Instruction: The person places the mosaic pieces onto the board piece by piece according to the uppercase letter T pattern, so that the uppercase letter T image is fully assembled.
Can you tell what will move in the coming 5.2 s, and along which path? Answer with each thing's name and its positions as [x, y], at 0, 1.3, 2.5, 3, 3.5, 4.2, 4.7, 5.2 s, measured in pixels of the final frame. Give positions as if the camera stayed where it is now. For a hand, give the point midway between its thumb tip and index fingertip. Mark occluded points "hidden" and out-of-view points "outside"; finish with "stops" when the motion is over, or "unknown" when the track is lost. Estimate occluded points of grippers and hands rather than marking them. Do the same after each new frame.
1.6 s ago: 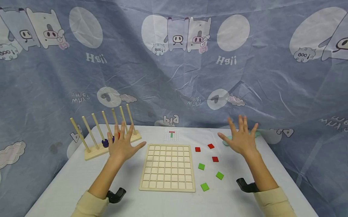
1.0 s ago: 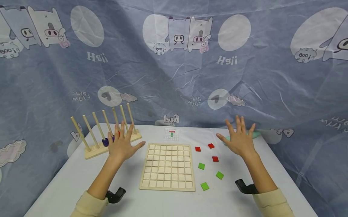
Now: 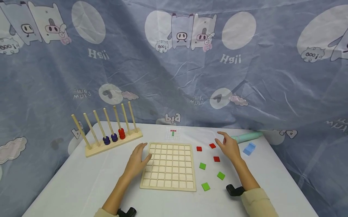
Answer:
red square tile: [213, 146] [212, 145] [204, 146] [182, 151] [176, 151] stops
left hand: [152, 149] [151, 158] [151, 159] unknown
right hand: [221, 136] [216, 146] [209, 148] [186, 152] [180, 152] [180, 152] [182, 151] [197, 148]

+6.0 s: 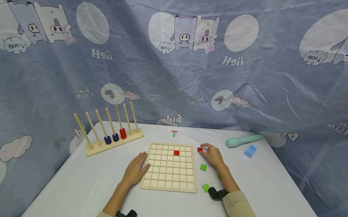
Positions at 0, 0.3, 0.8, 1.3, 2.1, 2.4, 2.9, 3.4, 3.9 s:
red square tile: [200, 149] [200, 150] [200, 150] [200, 150] [180, 153] [174, 151] [171, 152] stops
right hand: [204, 149] [204, 150] [204, 151] [204, 152] [184, 153] [178, 152] stops

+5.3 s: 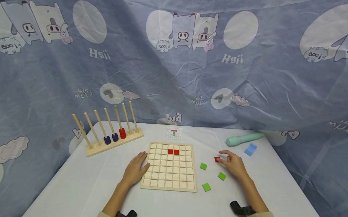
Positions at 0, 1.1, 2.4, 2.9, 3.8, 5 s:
red square tile: [217, 159] [218, 159] hidden [206, 157] [176, 152] [164, 150]

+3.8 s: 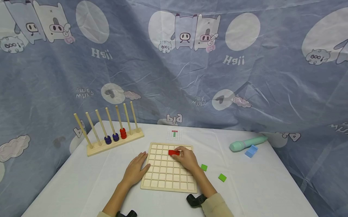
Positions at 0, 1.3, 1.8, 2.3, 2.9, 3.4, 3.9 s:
red square tile: [177, 153] [165, 151] stops
right hand: [177, 153] [169, 151] [169, 151] [171, 153] [188, 160] [204, 165] [206, 166]

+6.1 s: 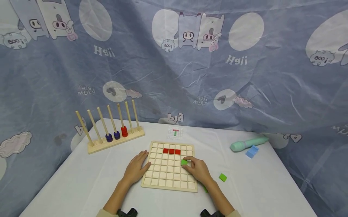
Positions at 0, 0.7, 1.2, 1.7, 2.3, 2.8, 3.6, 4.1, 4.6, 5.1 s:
green square tile: [184, 162] [172, 156] stops
right hand: [187, 163] [174, 157] [174, 157] [174, 157] [179, 162] [194, 175] [209, 186] [209, 188] [210, 188] [212, 188]

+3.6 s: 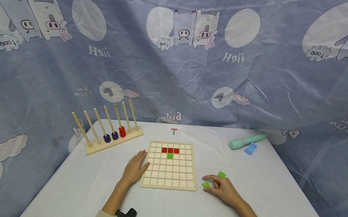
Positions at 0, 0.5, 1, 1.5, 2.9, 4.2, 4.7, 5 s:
green square tile: [206, 185] [206, 186] [206, 186] [207, 186] [184, 169] [169, 161] stops
right hand: [208, 184] [207, 186] [209, 187] [210, 187] [187, 171] [173, 162] stops

